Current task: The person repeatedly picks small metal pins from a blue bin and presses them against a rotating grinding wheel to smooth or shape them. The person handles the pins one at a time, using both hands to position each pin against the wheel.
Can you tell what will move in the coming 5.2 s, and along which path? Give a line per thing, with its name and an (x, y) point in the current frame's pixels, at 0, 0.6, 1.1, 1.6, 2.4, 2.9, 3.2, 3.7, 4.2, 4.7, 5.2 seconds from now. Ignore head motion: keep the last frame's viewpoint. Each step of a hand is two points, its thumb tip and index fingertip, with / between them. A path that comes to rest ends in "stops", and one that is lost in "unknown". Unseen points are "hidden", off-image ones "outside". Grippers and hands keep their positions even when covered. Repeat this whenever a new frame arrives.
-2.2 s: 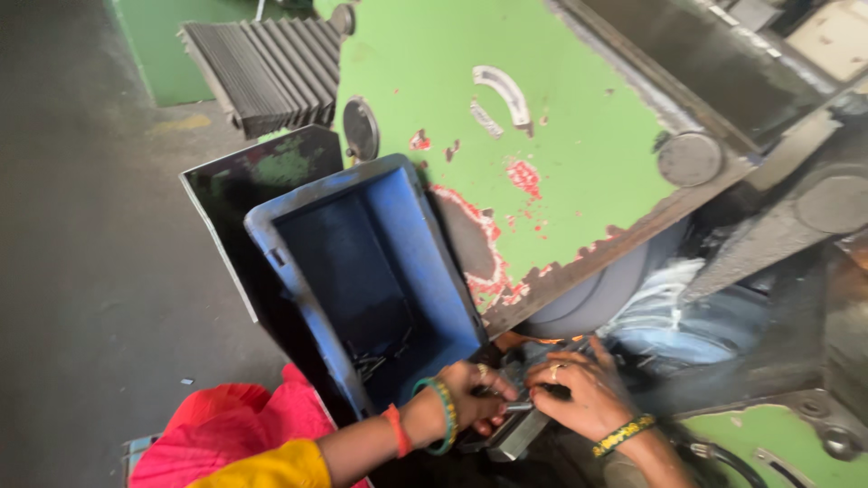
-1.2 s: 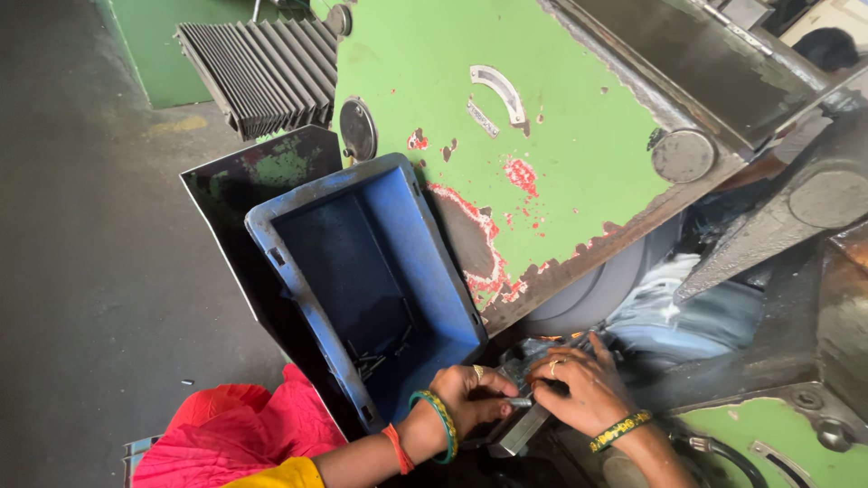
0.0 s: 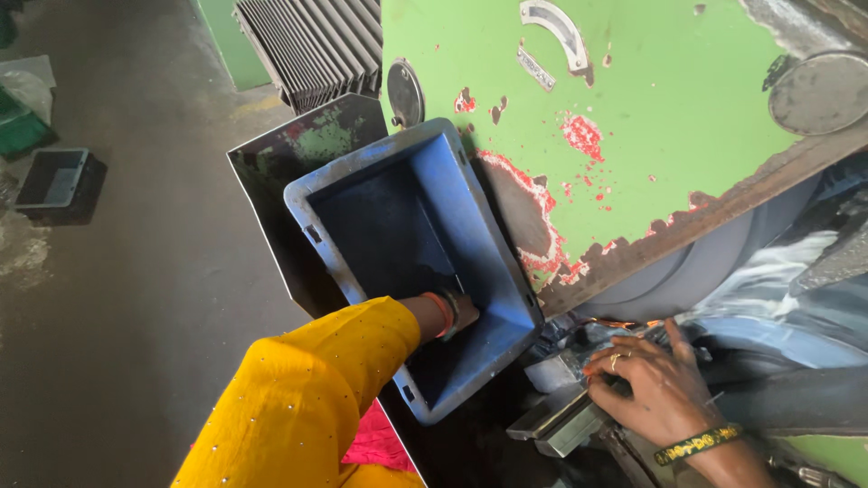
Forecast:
small metal pins: hidden (501, 339) (594, 409) (575, 396) (581, 390) (571, 391) (588, 387) hidden hidden hidden hidden
left hand: (450, 332)/(460, 324) (500, 332)/(499, 332) (596, 404)/(590, 401) (592, 387)/(594, 373) (572, 393)/(593, 387) (571, 382)/(572, 378) (567, 402)/(587, 383) (558, 376)/(565, 356) (427, 356)/(438, 340) (426, 350)/(440, 332) (426, 354)/(441, 332)
right hand: (593, 392)/(592, 373) (604, 391)/(597, 375) (615, 387)/(609, 364) (598, 405)/(598, 367) (592, 405)/(593, 371) (605, 392)/(601, 372) (607, 385)/(604, 370) (598, 393)/(593, 370) stops

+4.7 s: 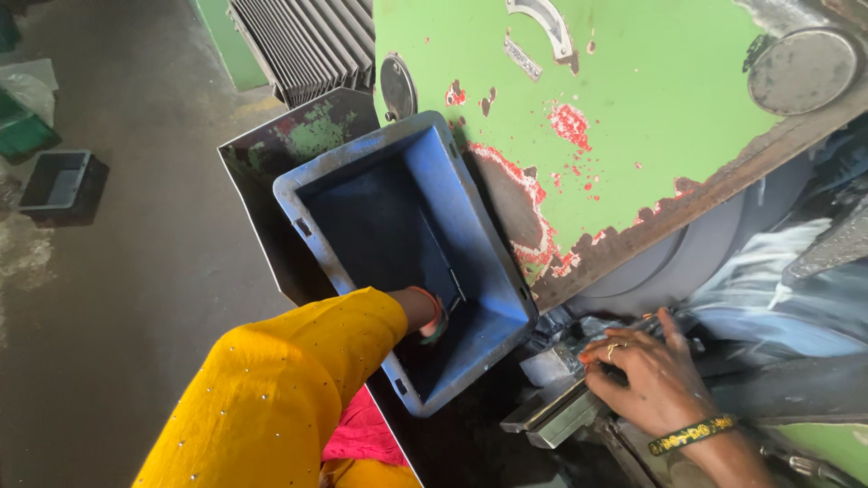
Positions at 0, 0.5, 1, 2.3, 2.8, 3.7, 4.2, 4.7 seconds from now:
small metal pins: hidden hidden hidden (580, 379) (560, 379) (541, 332) (568, 376) hidden
left hand: (423, 343)/(437, 324) (423, 346)/(438, 324) (433, 356)/(448, 332) (576, 403)/(574, 387) (555, 373)/(566, 364) (546, 350)/(548, 320) (552, 385)/(567, 355) (569, 351)/(584, 337)
right hand: (590, 378)/(586, 357) (592, 379)/(588, 358) (599, 377)/(595, 362) (608, 361)/(593, 350) (594, 384)/(588, 369) (586, 391)/(584, 367) (602, 376)/(594, 356) (586, 384)/(586, 356)

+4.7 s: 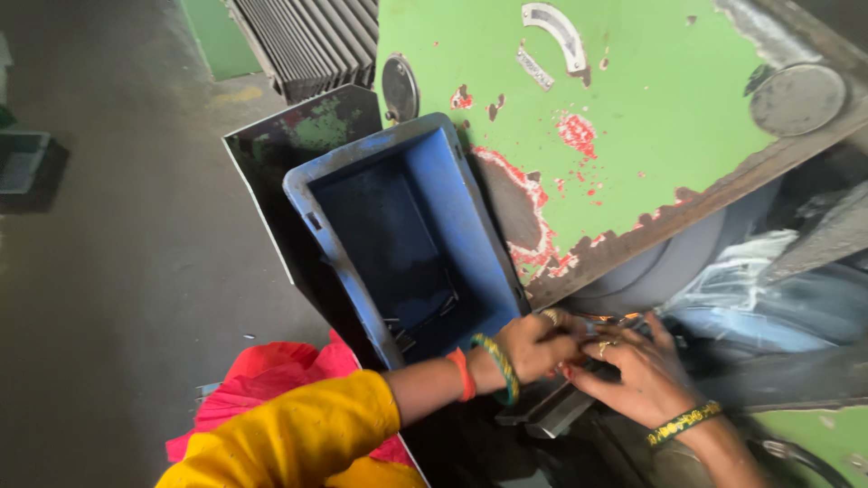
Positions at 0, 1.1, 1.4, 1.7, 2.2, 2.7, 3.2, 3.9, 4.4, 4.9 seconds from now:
small metal pins: hidden hidden hidden hidden (552, 369) (563, 379) (571, 377) (566, 370) hidden hidden
left hand: (571, 342)/(582, 330) (409, 343)/(415, 335) (413, 345)/(420, 339) (416, 348)/(425, 343) (558, 359)/(561, 348) (573, 359)/(572, 362) (564, 375)/(568, 363) (558, 387)/(580, 357) (565, 402)/(567, 385) (542, 339)/(536, 339)
right hand: (581, 374)/(579, 349) (582, 369)/(578, 351) (591, 367)/(583, 352) (597, 365)/(590, 353) (596, 359)/(588, 346) (582, 370)/(577, 347) (597, 365)/(587, 355) (582, 379)/(582, 357) (597, 366)/(589, 357) (578, 373)/(576, 354)

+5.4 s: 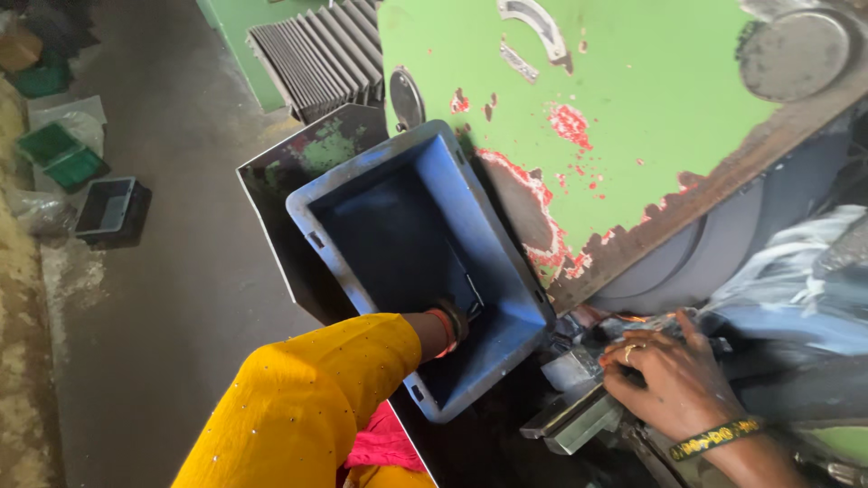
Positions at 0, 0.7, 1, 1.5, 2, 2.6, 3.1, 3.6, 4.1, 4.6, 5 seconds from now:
left hand: (448, 343)/(451, 338) (461, 353)/(464, 348) (462, 357)/(466, 352) (490, 338)/(497, 328) (606, 400)/(613, 376) (588, 370)/(599, 360) (445, 351)/(453, 344) (477, 337)/(481, 328) (611, 404)/(623, 386) (458, 347)/(458, 345) (446, 353)/(448, 350)
right hand: (610, 379)/(607, 358) (630, 375)/(624, 367) (637, 378)/(634, 367) (640, 372)/(634, 360) (634, 367)/(623, 353) (619, 384)/(617, 360) (622, 385)/(614, 367) (624, 373)/(615, 356) (640, 365)/(625, 349) (617, 383)/(603, 343) (626, 382)/(620, 367)

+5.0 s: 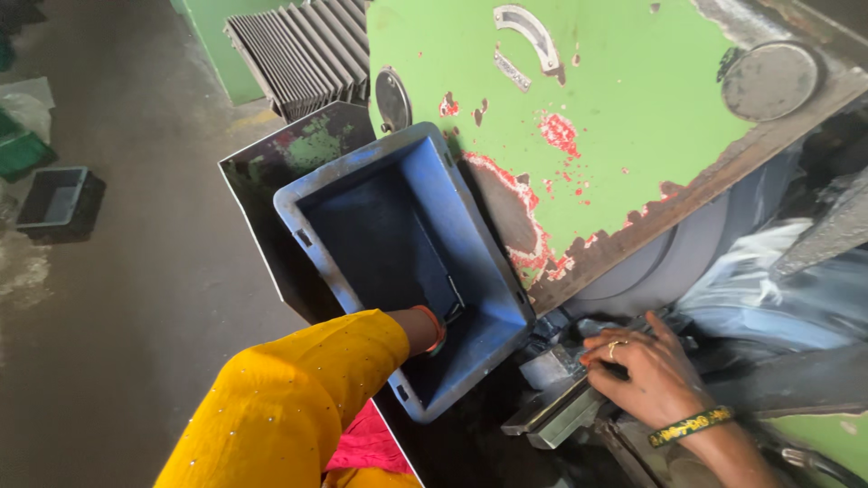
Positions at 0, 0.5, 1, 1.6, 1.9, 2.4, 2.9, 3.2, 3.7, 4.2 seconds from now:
small metal pins: hidden hidden (520, 387) (581, 378) (583, 395) (587, 373) (576, 384) (595, 387) hidden hidden
left hand: (421, 352)/(422, 349) (418, 355)/(422, 351) (530, 386)/(535, 378) (578, 363)/(581, 360) (570, 395)/(572, 387) (572, 386)/(593, 350) (577, 407)/(586, 373) (592, 401)/(590, 382) (553, 340)/(549, 315) (459, 318)/(464, 311)
right hand: (591, 375)/(586, 362) (600, 374)/(593, 363) (600, 370)/(595, 361) (597, 387)/(594, 360) (609, 376)/(599, 364) (602, 392)/(598, 371) (612, 372)/(602, 362) (614, 372)/(605, 358) (590, 384)/(583, 349) (589, 378)/(575, 345)

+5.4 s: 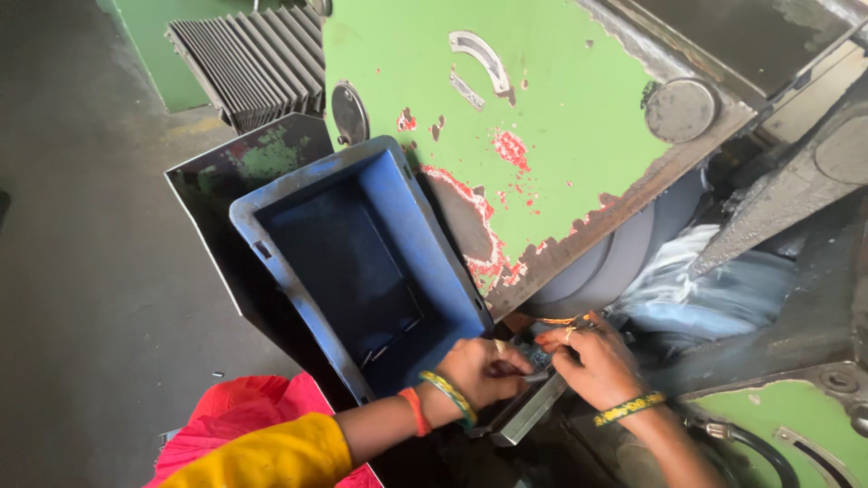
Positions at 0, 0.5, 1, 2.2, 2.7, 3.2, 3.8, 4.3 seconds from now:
left hand: (518, 388)/(526, 372) (408, 337)/(417, 328) (407, 325)/(408, 324) (412, 324)/(419, 315) (411, 305)/(411, 306) (407, 325)/(408, 314) (423, 304)/(419, 301) (482, 343)/(479, 345)
right hand: (554, 350)/(542, 341) (544, 366)/(528, 342) (535, 362)/(525, 336) (539, 365)/(529, 335) (536, 362)/(527, 331) (539, 364)/(529, 330) (542, 363)/(532, 329) (553, 348)/(540, 333)

